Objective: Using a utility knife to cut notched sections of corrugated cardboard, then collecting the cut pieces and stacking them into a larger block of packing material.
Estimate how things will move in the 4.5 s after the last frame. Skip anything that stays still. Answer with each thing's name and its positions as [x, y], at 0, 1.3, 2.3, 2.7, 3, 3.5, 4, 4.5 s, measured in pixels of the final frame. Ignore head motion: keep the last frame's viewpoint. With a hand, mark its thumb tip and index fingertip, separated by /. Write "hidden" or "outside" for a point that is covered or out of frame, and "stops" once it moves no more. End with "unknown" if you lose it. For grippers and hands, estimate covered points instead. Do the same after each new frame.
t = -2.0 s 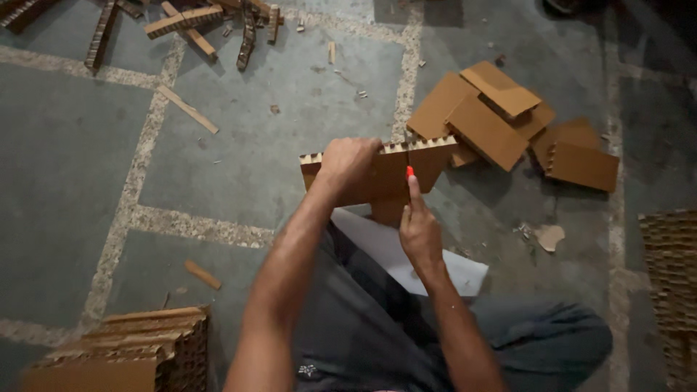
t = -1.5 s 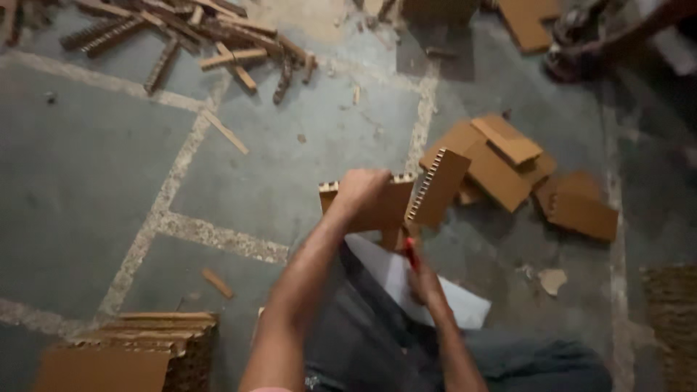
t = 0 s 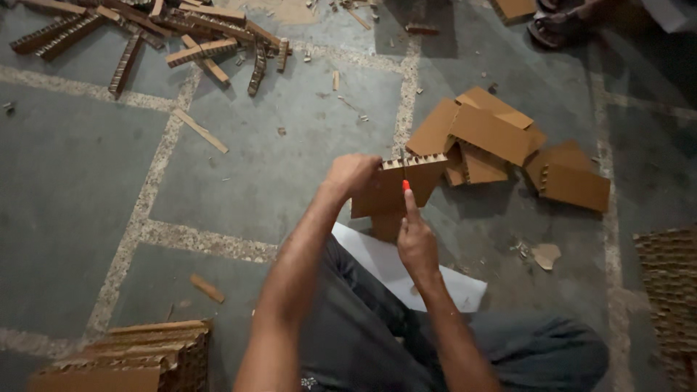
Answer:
red utility knife: [406, 187] [405, 273] [426, 277] stops
honeycomb cardboard piece stack: [387, 187] [370, 196] [352, 169] [346, 157] [338, 153] [336, 150] [372, 178] [383, 189]
flat brown cardboard rectangle: [388, 225] [388, 225] [388, 225] hidden hidden hidden [274, 217] [274, 217]
small honeycomb cardboard piece: hidden [433, 182] [440, 156] [394, 118] [394, 118] [394, 118] [419, 180] [388, 170]
left hand: [376, 180]/[375, 169] [339, 170]/[333, 162] [330, 163]/[325, 160] [319, 152]/[316, 150] [312, 147]/[310, 144] [311, 149]/[304, 135] [357, 169]/[353, 168] [385, 180]/[377, 163]
right hand: [403, 220]/[411, 188] [412, 280]/[416, 268] [438, 183]/[463, 179] unknown

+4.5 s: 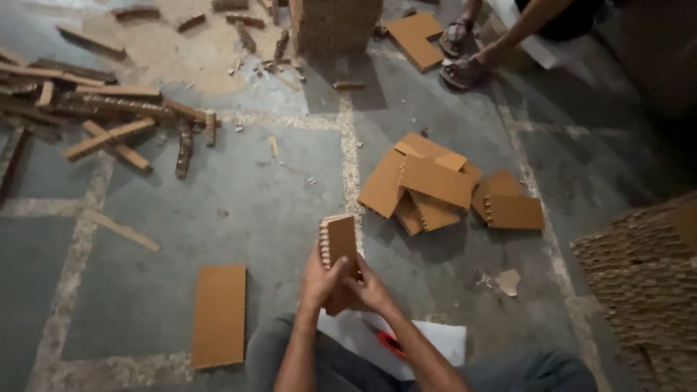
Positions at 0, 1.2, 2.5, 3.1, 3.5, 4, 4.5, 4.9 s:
honeycomb cardboard piece stack: [340, 261] [338, 211] [322, 217] [361, 229] [317, 231] stops
small honeycomb cardboard piece: [437, 181] [416, 229] [399, 212] [382, 213] [345, 208] stops
small honeycomb cardboard piece: [344, 261] [335, 205] [310, 208] hidden hidden hidden hidden hidden
small honeycomb cardboard piece: [431, 150] [431, 150] [431, 150] [431, 150] [431, 150] [435, 148] [473, 169] [443, 168]
left hand: [340, 256]/[328, 237] [337, 236]/[320, 222] [325, 225]/[308, 219] [361, 228]/[330, 200] [354, 234]/[321, 198] [344, 234]/[317, 199] stops
right hand: [347, 277]/[355, 251] [421, 234]/[428, 228] [403, 224]/[389, 221] [386, 232]/[386, 222] [367, 257]/[356, 251] [436, 167]/[455, 137] [478, 173]/[482, 175] [439, 175]/[459, 176]

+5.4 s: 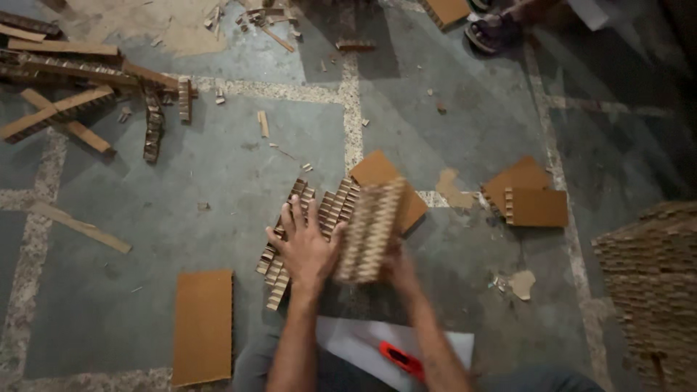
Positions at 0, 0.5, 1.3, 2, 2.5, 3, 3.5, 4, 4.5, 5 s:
honeycomb cardboard piece stack: [305, 237] [322, 240] [318, 240] [319, 240] [322, 238] [340, 235] [368, 225] [375, 239] [374, 247] [367, 245]
small honeycomb cardboard piece: [387, 185] [392, 189] [394, 230] [399, 230] [385, 238] hidden hidden hidden hidden hidden
small honeycomb cardboard piece: [537, 207] [537, 207] [557, 194] [511, 169] [469, 197] [388, 244] hidden hidden hidden hidden
small honeycomb cardboard piece: [515, 179] [515, 179] [515, 179] [495, 193] [449, 195] hidden hidden hidden hidden hidden
left hand: [346, 226]/[310, 197] [357, 254]/[321, 202] [354, 253]/[311, 204] [353, 256]/[312, 205] [357, 252]/[316, 203] [310, 221]/[267, 197] [326, 246]/[299, 217] [333, 280]/[316, 248] [321, 264]/[312, 243] [326, 257]/[320, 252]
right hand: [388, 255]/[400, 237] [390, 236]/[392, 225] [540, 196]/[541, 209] [497, 182]/[513, 185] [462, 218]/[454, 208] [398, 244]/[393, 237] [400, 249]/[406, 232] [404, 274]/[412, 254] [414, 266]/[422, 247] [403, 254]/[403, 246]

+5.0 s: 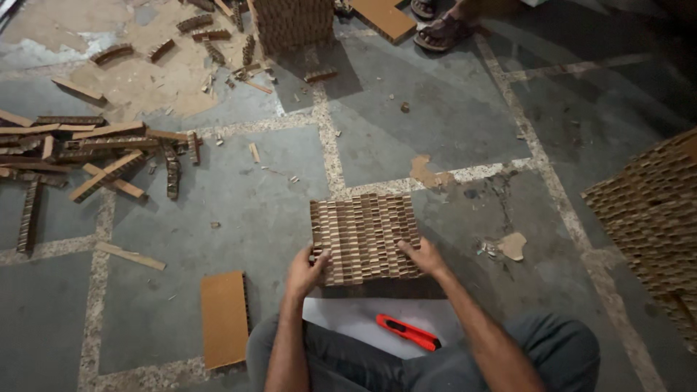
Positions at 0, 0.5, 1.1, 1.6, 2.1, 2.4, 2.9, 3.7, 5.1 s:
honeycomb cardboard piece stack: [365, 238] [365, 237] [368, 221] [360, 231] outside outside outside outside outside
left hand: [325, 252]/[323, 250] [327, 253]/[314, 238] [327, 262]/[309, 236] [319, 247]/[316, 243] [562, 261]/[570, 265] [616, 337]/[613, 338] [641, 368]/[638, 359] [628, 377]/[650, 360] [667, 358]/[652, 347]
right hand: [401, 242]/[404, 236] [400, 242]/[406, 229] [402, 248]/[419, 228] [405, 242]/[407, 233] outside outside outside outside outside

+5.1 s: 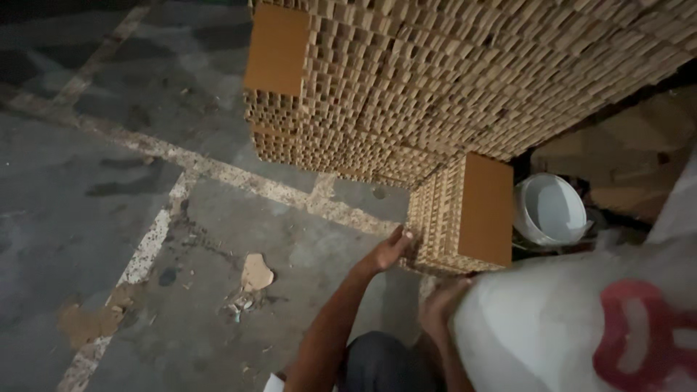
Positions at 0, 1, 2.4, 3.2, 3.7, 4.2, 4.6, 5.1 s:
honeycomb cardboard piece stack: [460, 216] [403, 241] [264, 12] outside [258, 7] [304, 9] [315, 9] hidden
left hand: [411, 237]/[404, 227] [362, 296]/[358, 276] [208, 81]/[238, 88] outside outside outside [201, 19]/[217, 5] outside
right hand: [429, 278]/[434, 272] [416, 287]/[405, 277] [294, 148]/[299, 130] [239, 130]/[237, 114] [229, 301]/[231, 281] [242, 340]/[238, 308] [236, 345]/[223, 307] [248, 348]/[228, 306]

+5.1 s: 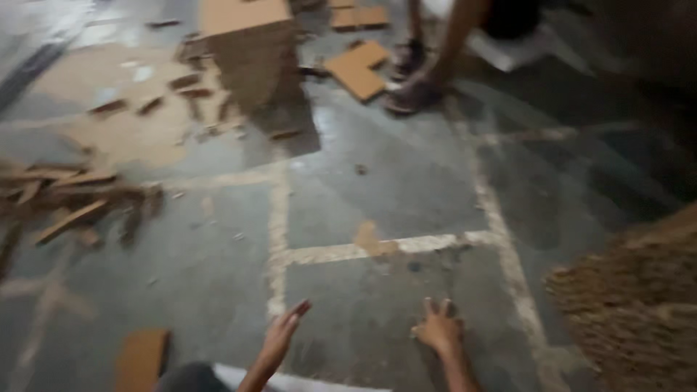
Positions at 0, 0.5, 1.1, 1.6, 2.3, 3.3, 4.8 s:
red utility knife: hidden outside outside [241, 337] [173, 328] outside [303, 342]
flat brown cardboard rectangle: [142, 362] [142, 362] [142, 362] [142, 362] [161, 371] outside [348, 363]
left hand: [301, 314]/[309, 303] outside outside outside outside [258, 369]/[248, 366] outside
right hand: [415, 330]/[432, 297] [341, 391]/[347, 365] outside [236, 353]/[249, 343] [187, 344]/[192, 321] outside/[321, 380] [292, 357]/[297, 348]

